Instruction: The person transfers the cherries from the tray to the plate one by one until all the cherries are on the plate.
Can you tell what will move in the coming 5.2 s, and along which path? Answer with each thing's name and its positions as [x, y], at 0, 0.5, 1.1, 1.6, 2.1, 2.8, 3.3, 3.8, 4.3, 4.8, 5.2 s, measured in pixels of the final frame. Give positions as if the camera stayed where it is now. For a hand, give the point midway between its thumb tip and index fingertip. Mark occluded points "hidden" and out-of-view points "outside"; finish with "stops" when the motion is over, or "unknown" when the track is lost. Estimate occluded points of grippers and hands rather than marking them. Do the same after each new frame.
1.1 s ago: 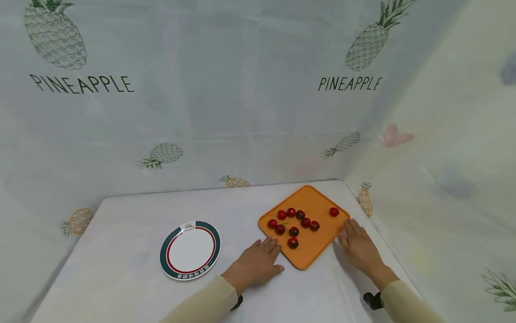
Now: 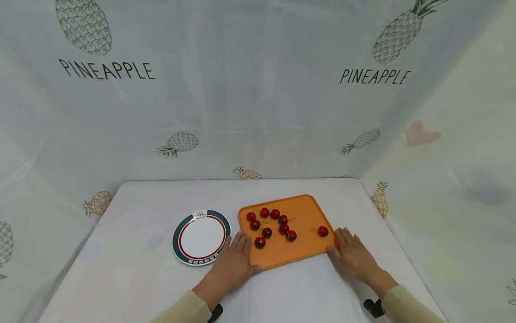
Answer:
left hand: [257, 258] [248, 255] [249, 253] [245, 255] [187, 228] [176, 233] stops
right hand: [336, 243] [332, 253] [329, 249] [327, 250] [326, 249] [326, 248] [326, 248] [327, 248] [326, 246] [312, 235] [286, 240]

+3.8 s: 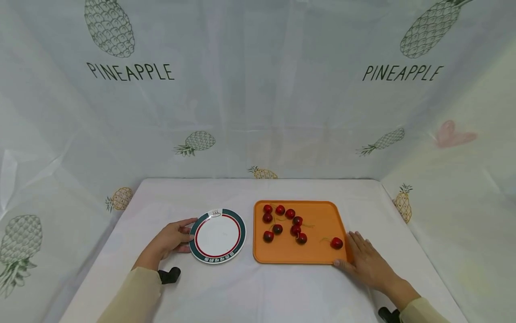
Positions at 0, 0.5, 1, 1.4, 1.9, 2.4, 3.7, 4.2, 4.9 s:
red cherry: [295, 231] [295, 231] [295, 231] [295, 231] [295, 231] [303, 230] [262, 216] [224, 220] [204, 234]
right hand: [345, 253] [344, 250] [329, 238] [302, 243] [304, 240] [318, 239] [277, 223] [237, 226] [215, 234]

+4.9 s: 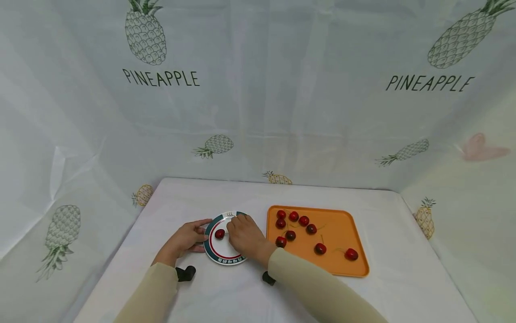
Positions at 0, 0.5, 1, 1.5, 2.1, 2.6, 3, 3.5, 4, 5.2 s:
right hand: [231, 235] [226, 236] [225, 237] [241, 229] [302, 220] [327, 226] [327, 229] [329, 229] [330, 229] [325, 226]

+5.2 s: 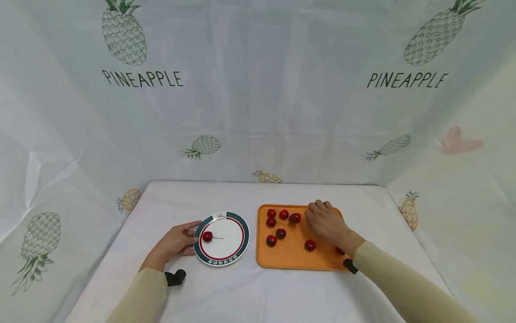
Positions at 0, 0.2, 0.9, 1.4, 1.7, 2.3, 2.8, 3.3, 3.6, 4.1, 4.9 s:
red cherry: [296, 218] [290, 216] [255, 217] [231, 223] [222, 223] [213, 226] stops
right hand: [314, 223] [308, 221] [272, 221] [245, 227] [235, 226] [225, 226] [223, 227] [220, 228] [219, 228] [229, 227] [307, 224]

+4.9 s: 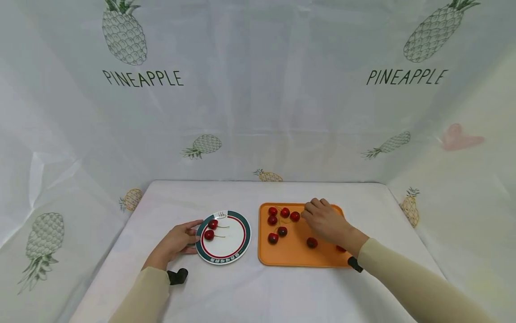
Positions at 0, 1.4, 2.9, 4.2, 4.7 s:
red cherry: [312, 242] [307, 235] [288, 216] [228, 213] [221, 216]
right hand: [309, 222] [321, 238] [307, 225] [242, 222] [233, 222]

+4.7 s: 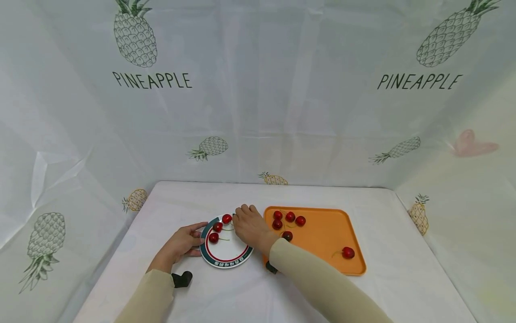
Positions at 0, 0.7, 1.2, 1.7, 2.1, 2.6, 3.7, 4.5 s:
right hand: [238, 225] [237, 228] [237, 228] [246, 232] [276, 233] [306, 234] [344, 252] [344, 244]

